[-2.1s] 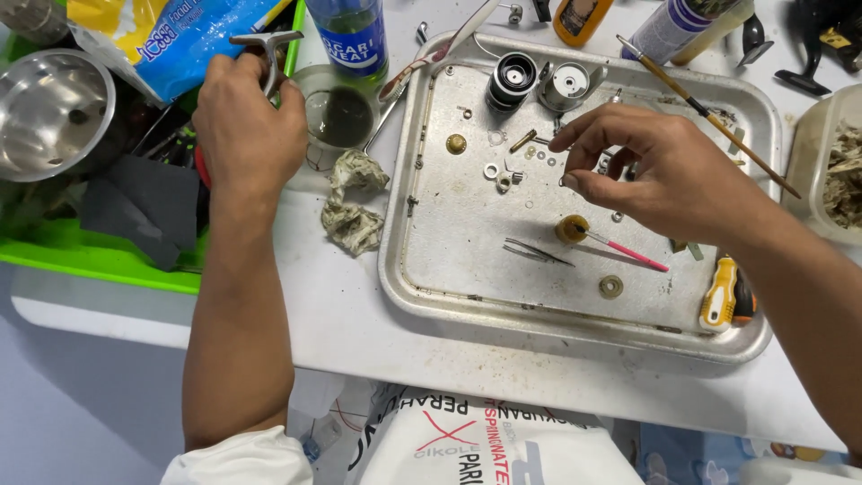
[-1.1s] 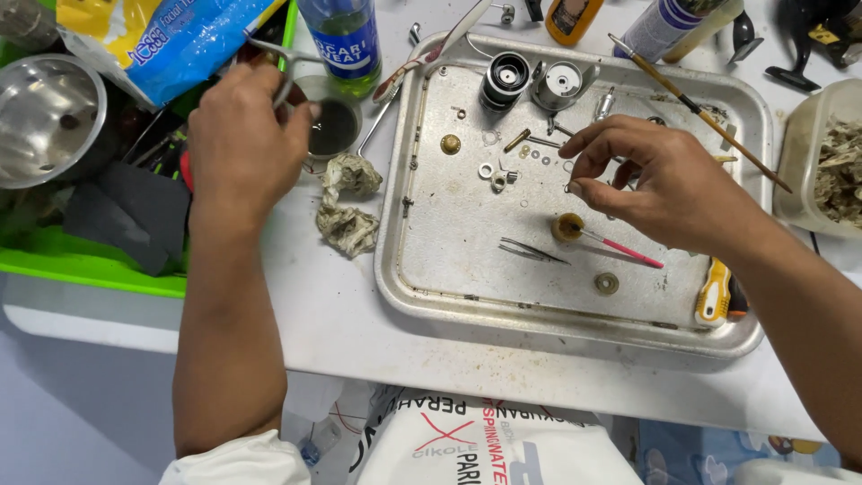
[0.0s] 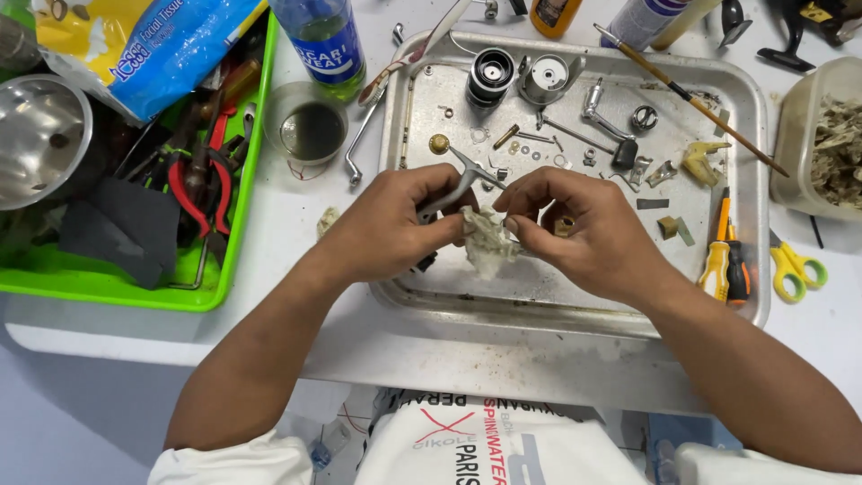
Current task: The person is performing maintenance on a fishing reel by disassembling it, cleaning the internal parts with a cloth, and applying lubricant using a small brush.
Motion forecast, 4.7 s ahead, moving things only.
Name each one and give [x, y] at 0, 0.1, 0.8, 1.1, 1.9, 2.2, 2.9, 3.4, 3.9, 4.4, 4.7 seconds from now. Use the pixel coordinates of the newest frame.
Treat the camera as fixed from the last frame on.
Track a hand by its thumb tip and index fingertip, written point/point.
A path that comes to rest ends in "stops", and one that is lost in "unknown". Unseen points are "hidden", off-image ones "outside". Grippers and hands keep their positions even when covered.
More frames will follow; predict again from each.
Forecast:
silver fishing reel body: [442, 202] [451, 211] [445, 200] [449, 198] [463, 209] [448, 207] [333, 141] [359, 149] [369, 146] [473, 159] [461, 160]
crumpled stained tissue: [488, 240] [492, 242] [495, 226] [503, 224] [511, 228] [520, 220] [540, 186] [540, 186] [566, 175] [537, 165] [504, 168]
left hand: [467, 224]/[446, 223] [480, 234]/[465, 226] [484, 223]/[492, 206] [482, 222]/[488, 205] [488, 226]/[488, 221] [472, 218]/[480, 194] [379, 135]/[382, 124] [402, 145]/[404, 137] [412, 145]/[412, 144] [521, 163]/[508, 157] [504, 165]/[488, 161]
right hand: [510, 221]/[504, 213] [504, 223]/[505, 218] [522, 233]/[517, 204] [522, 238]/[519, 212] [514, 235]/[510, 219] [521, 212]/[522, 199] [540, 183]/[546, 181] [540, 180]/[543, 179] [564, 162]/[566, 172] [538, 162]/[535, 157] [518, 186]/[508, 150]

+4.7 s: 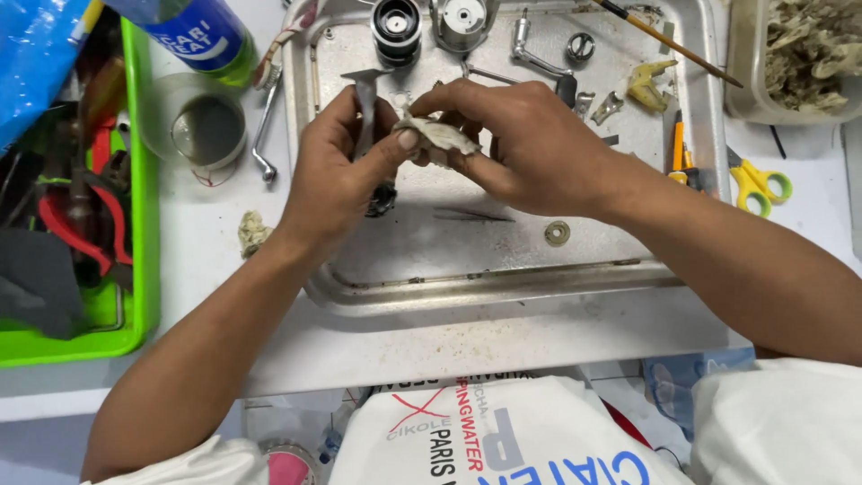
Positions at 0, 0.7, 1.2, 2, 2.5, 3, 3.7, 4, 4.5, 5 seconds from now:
silver fishing reel body: [366, 139] [304, 141] [307, 155] [357, 169] [355, 168] [347, 159] [337, 155] [338, 150] [306, 143] [284, 132]
crumpled stained tissue: [434, 135] [380, 136] [381, 157] [419, 171] [434, 154] [427, 162] [423, 179] [410, 180] [391, 181] [348, 171]
left hand: [417, 137]/[400, 134] [357, 141]/[329, 126] [364, 152]/[337, 138] [406, 177]/[398, 158] [403, 177]/[416, 130] [387, 175]/[400, 152] [373, 166]/[357, 171] [363, 166]/[348, 163] [344, 150]/[334, 146] [319, 142]/[323, 136]
right hand: [441, 157]/[420, 117] [695, 5]/[671, 23] [738, 5]/[735, 49] [438, 186]/[441, 161] [475, 124]/[481, 121] [478, 119]/[475, 121] [482, 150]/[479, 142] [466, 183]/[438, 142] [462, 199]/[470, 153] [464, 149]/[421, 140]

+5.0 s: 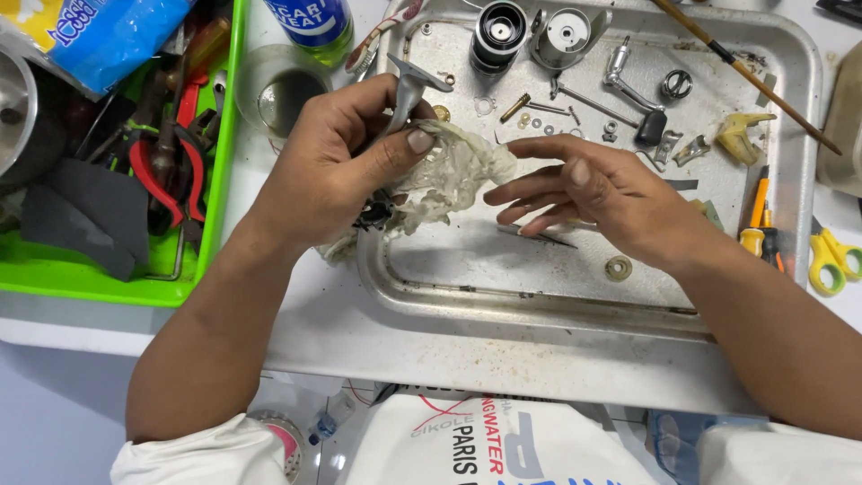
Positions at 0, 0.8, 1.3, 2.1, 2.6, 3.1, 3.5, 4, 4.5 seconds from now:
silver fishing reel body: [396, 124] [386, 123] [421, 157] [432, 162] [352, 140] [371, 146] [368, 148] [369, 147] [397, 152]
crumpled stained tissue: [447, 172] [437, 167] [437, 225] [469, 245] [418, 182] [421, 187] [418, 188] [419, 187] [445, 216]
left hand: [429, 139]/[430, 134] [419, 136]/[415, 134] [455, 173]/[455, 165] [486, 172]/[490, 162] [393, 104]/[390, 101] [416, 127]/[413, 125] [413, 129]/[410, 126] [415, 129]/[411, 129] [447, 150]/[445, 144]
right hand: [569, 171]/[507, 152] [523, 218]/[497, 148] [536, 203]/[531, 169] [495, 161]/[503, 127] [483, 181]/[467, 166] [493, 194]/[469, 172] [477, 206]/[467, 182] [483, 205]/[464, 176] [461, 219]/[452, 160]

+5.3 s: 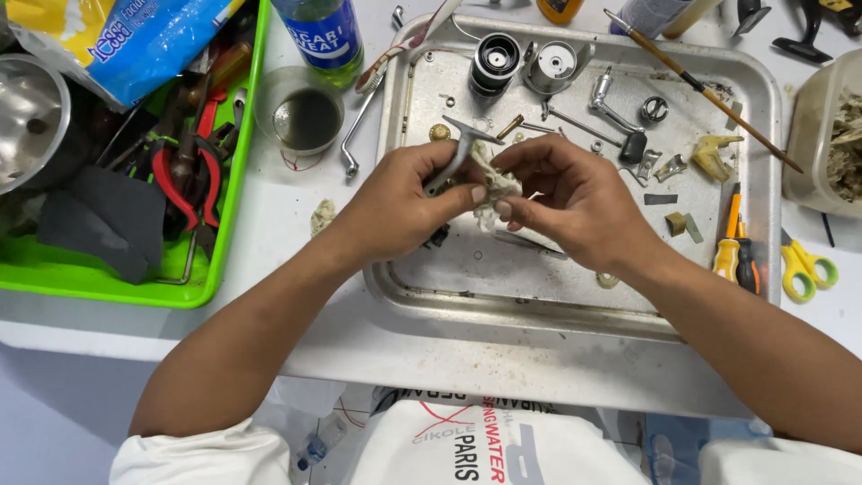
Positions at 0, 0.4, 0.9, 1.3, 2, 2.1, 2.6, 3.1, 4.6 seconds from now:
silver fishing reel body: [444, 175] [476, 213] [498, 245] [485, 223] [302, 115] [280, 110] [295, 124] [409, 172] [394, 148]
crumpled stained tissue: [493, 191] [516, 218] [543, 236] [517, 241] [488, 124] [413, 157] [346, 168] stops
left hand: [485, 193]/[485, 185] [485, 230]/[501, 198] [485, 263]/[519, 221] [498, 242]/[513, 212] [278, 37]/[320, 54] [230, 28]/[287, 42] [232, 54]/[291, 58] [391, 116]/[432, 137] [374, 95]/[421, 100]
right hand: [498, 209]/[498, 168] [527, 226]/[527, 204] [526, 236]/[522, 208] [522, 248]/[521, 218] [498, 131]/[496, 114] [429, 161]/[418, 148] [413, 258]/[392, 226] [766, 117]/[769, 90] [545, 135]/[548, 124]

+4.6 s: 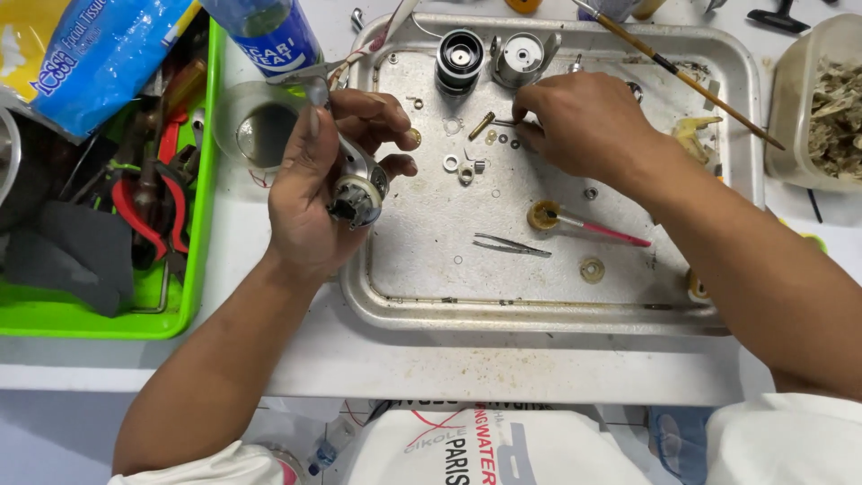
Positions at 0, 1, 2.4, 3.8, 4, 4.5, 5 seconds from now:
silver fishing reel body: [350, 168] [369, 160] [459, 210] [434, 178] [435, 188] [438, 233] [446, 228]
short steel pin: [506, 123] [554, 157] [556, 74] [471, 227] [466, 229] [452, 260] hidden
left hand: [322, 116]/[374, 115] [355, 128]/[401, 140] [449, 201]/[501, 210] [423, 174]/[455, 166] [426, 184]/[455, 174] [428, 226]/[454, 224] [438, 225]/[466, 220]
right hand: [521, 132]/[524, 119] [570, 133]/[574, 129] [557, 84]/[581, 76] [508, 218]/[508, 199] [508, 218]/[515, 201] [485, 250]/[481, 246] [484, 245]/[475, 240]

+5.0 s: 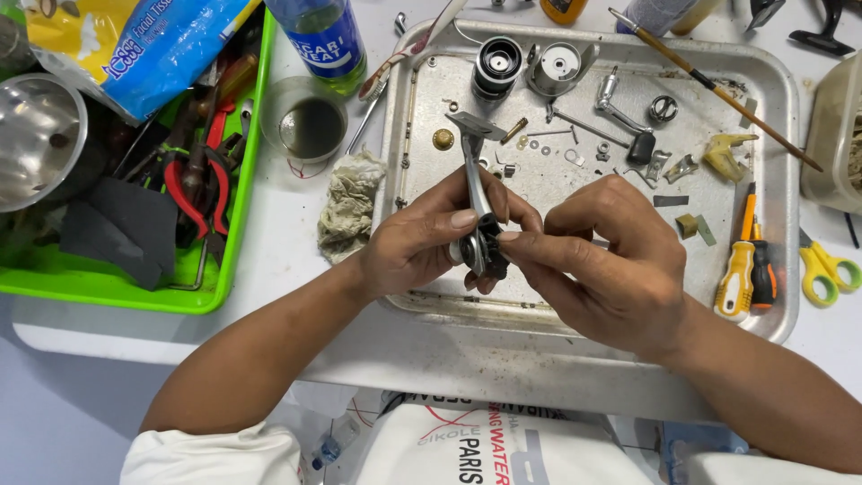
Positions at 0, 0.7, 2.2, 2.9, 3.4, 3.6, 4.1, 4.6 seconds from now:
silver fishing reel body: [480, 222] [492, 195] [487, 176] [486, 175] [488, 175] [485, 172] [483, 172] [434, 151]
left hand: [474, 218]/[499, 216] [485, 217]/[515, 149] [470, 206]/[493, 117] [477, 210]/[481, 108] [485, 213]/[475, 108] [483, 210]/[474, 108] [475, 202]/[476, 106] [425, 141]/[447, 118]
right hand: [516, 241]/[508, 235] [533, 212]/[521, 198] [540, 224]/[545, 214] [545, 212]/[550, 200] [542, 209]/[557, 201] [553, 197]/[572, 192] [547, 204]/[572, 197] [603, 133]/[601, 132]

